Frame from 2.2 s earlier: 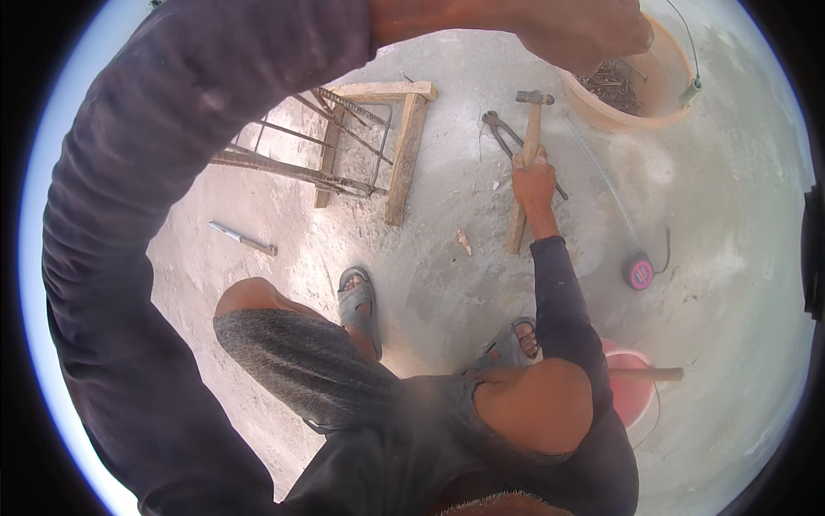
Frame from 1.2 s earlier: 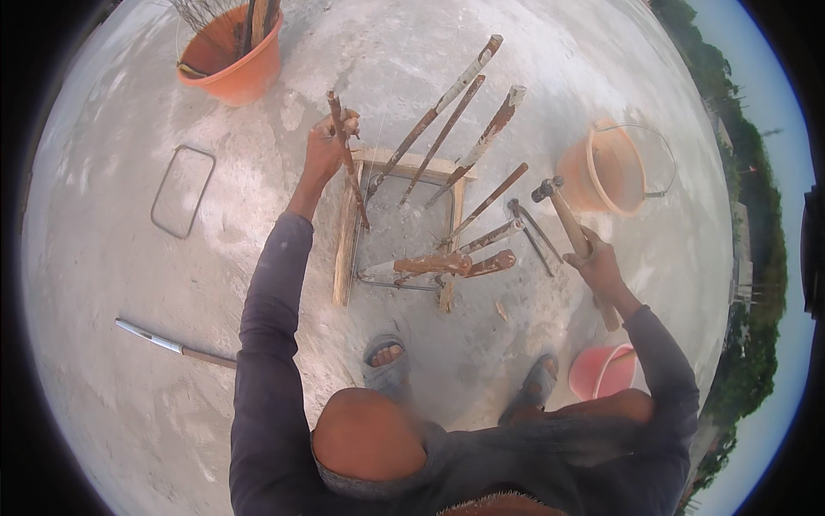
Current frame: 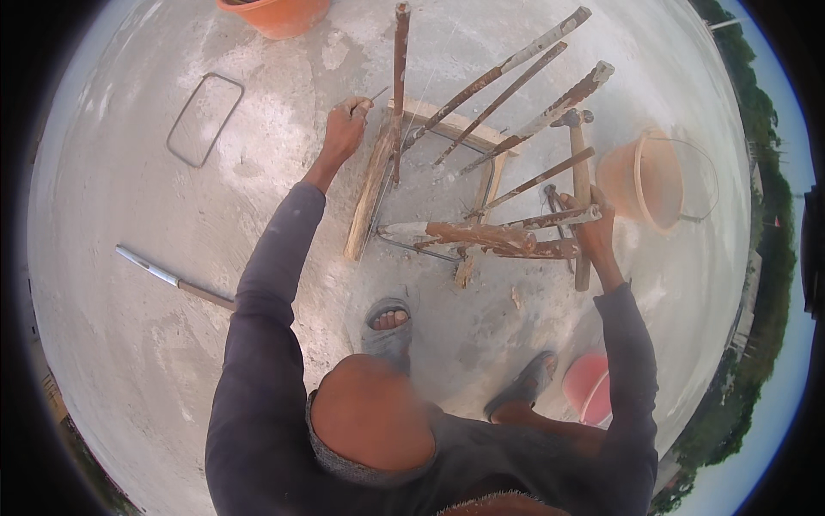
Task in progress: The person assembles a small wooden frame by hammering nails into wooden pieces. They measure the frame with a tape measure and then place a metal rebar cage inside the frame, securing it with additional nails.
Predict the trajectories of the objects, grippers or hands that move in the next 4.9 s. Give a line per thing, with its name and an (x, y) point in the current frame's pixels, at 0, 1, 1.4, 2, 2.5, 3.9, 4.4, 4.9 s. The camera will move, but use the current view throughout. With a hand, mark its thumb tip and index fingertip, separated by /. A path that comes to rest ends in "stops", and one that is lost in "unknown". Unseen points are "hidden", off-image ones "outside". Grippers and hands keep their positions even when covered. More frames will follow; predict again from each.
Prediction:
wooden-handled hammer: (581, 181) (563, 169) (560, 175) (547, 146) (546, 140) (462, 112) (467, 105) (463, 98)
steel nail: (376, 95) hidden hidden (380, 60) (387, 66) hidden (400, 99) (400, 100)
left hand: (367, 106)/(369, 108) (381, 136)/(384, 125) (376, 135)/(376, 129) (391, 77)/(389, 66) (397, 72)/(399, 67) (409, 99)/(410, 98) stops
right hand: (561, 194)/(572, 190) (550, 191)/(559, 184) (547, 192)/(558, 183) (535, 162)/(544, 152) (531, 157)/(545, 144) (473, 133)/(474, 108) stops

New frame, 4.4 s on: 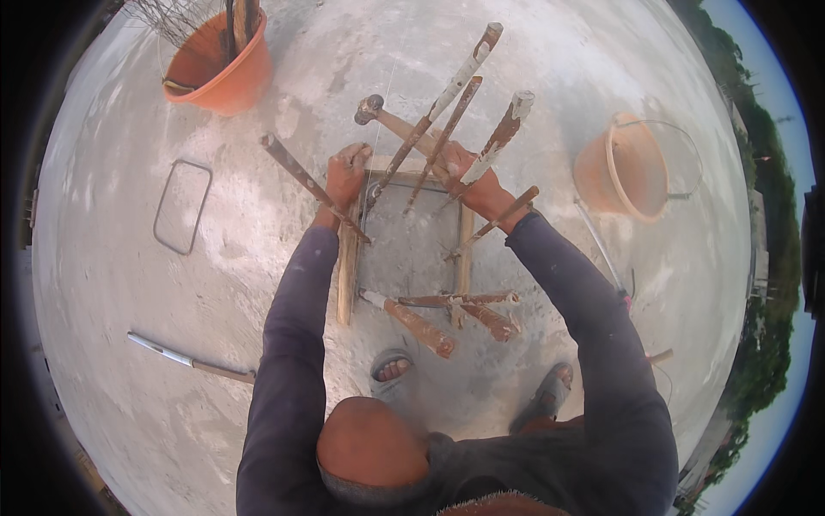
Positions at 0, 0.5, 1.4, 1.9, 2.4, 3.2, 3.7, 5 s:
wooden-handled hammer: (423, 143) (417, 136) (413, 151) (465, 127) (476, 131) (475, 136) (434, 134) (421, 150)
right hand: (437, 168)/(435, 145) (438, 170)/(433, 145) (440, 164)/(432, 136) (472, 152)/(472, 127) (478, 157)/(480, 138) (480, 169)/(481, 144) (448, 163)/(446, 131) (449, 169)/(438, 141)

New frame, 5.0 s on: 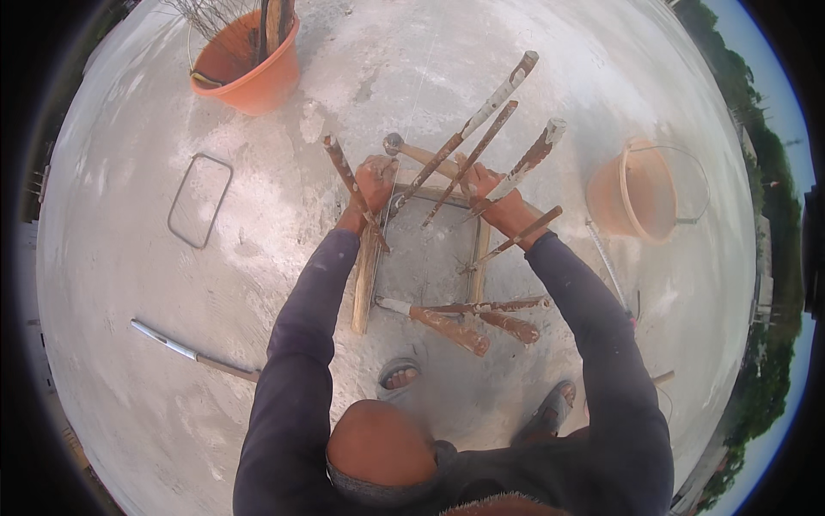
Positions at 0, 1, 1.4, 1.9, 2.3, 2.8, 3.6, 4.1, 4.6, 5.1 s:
wooden-handled hammer: (443, 166) (530, 272) (508, 252) (503, 247) (501, 245) (497, 243) (531, 285) (559, 286) (514, 290) (509, 296)
left hand: (395, 166)/(394, 161) (350, 277)/(348, 263) (351, 277)/(351, 265) (364, 287)/(358, 262) (360, 284)/(356, 261) (356, 281)/(356, 264) (363, 278)/(351, 260) (326, 387)/(331, 359) (735, 387)/(736, 379) (622, 179)/(616, 171)
right hand: (469, 187)/(460, 159) (515, 273)/(521, 273) (489, 255)/(500, 256) (473, 262)/(497, 248) (471, 257)/(499, 243) (472, 252)/(495, 244) (521, 304)/(529, 300) (563, 322)/(567, 319) (516, 338)/(516, 328) (521, 341)/(512, 333)

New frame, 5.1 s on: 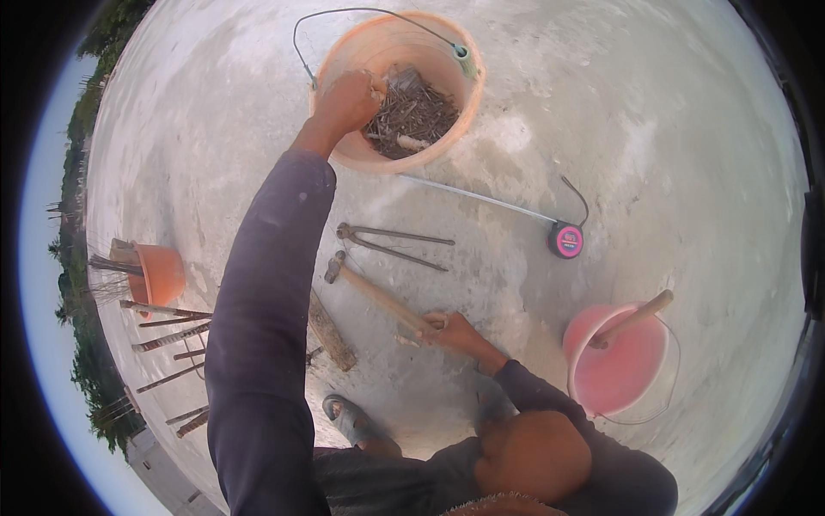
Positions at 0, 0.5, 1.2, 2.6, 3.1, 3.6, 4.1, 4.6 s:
left hand: (375, 96)/(371, 92) (390, 101)/(380, 94) (394, 114)/(410, 97) (420, 114)/(421, 108) (406, 77)/(408, 78) (400, 134)/(411, 120) (383, 96)/(381, 93) (409, 91)/(401, 99)

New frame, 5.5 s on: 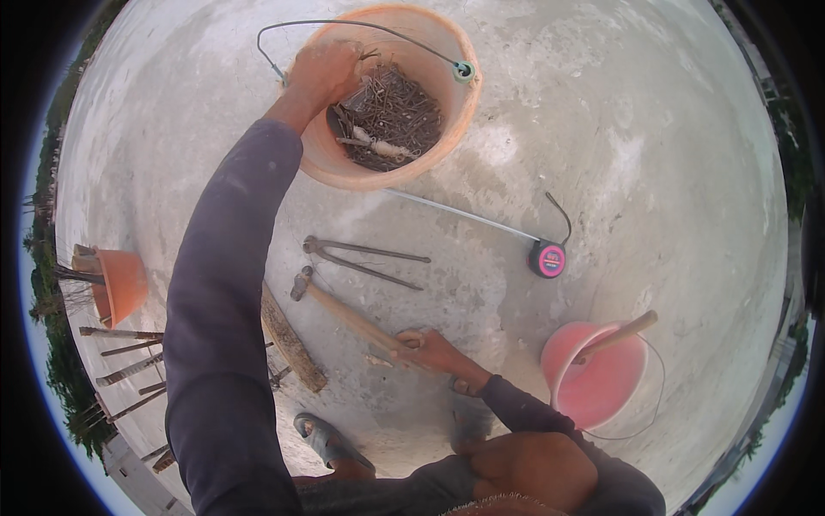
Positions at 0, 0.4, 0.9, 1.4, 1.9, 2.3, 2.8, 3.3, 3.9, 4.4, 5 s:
white-handled metal tool: (380, 147) (380, 147) (380, 147) (380, 147) (384, 148) (390, 79) (390, 90) stops
left hand: (356, 71)/(349, 65) (351, 102)/(353, 98) (372, 73)/(370, 76) (369, 74)/(380, 72) (362, 138)/(361, 135) (369, 92)/(378, 84) (338, 114)/(345, 109) (342, 124)/(343, 128) (353, 115)/(355, 110) (339, 123)/(339, 120) (360, 163)/(354, 152)

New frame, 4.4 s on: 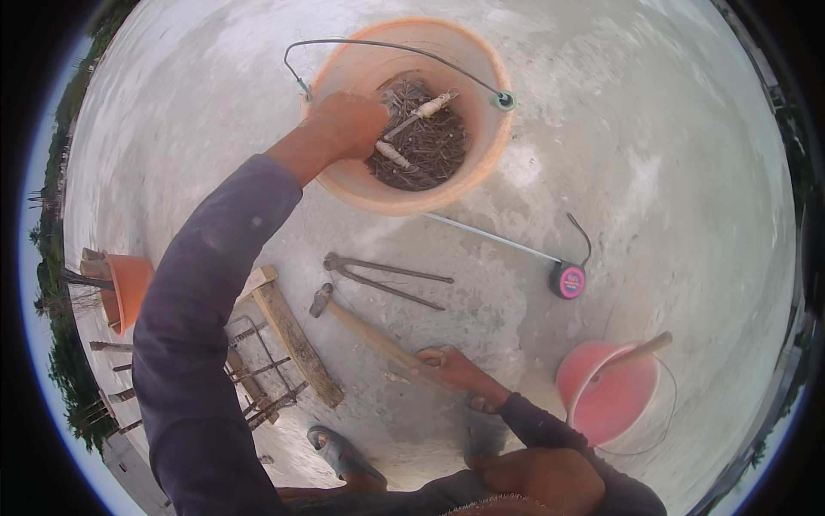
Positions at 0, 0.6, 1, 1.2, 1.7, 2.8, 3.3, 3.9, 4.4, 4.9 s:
wooden-handled hammer: (371, 337) (372, 336) (374, 337) (374, 336) (372, 335) (351, 316) (423, 393) (253, 412) (228, 384) (233, 382)
steel nail: hidden hidden hidden hidden hidden hidden (213, 368) (221, 336) stops
left hand: (362, 137)/(362, 135) (383, 180)/(377, 167) (388, 180)/(384, 173) (391, 176)/(387, 174) (376, 112)/(372, 114) outside (203, 367)/(201, 357) (221, 335)/(220, 327) stops
right hand: (412, 373)/(412, 362) (413, 372)/(412, 361) (414, 372)/(413, 361) (414, 371)/(413, 359) (413, 372)/(413, 363) (404, 360)/(413, 357) (462, 439)/(475, 415) (281, 460)/(284, 430) (255, 418)/(247, 390) (256, 413)/(251, 387)

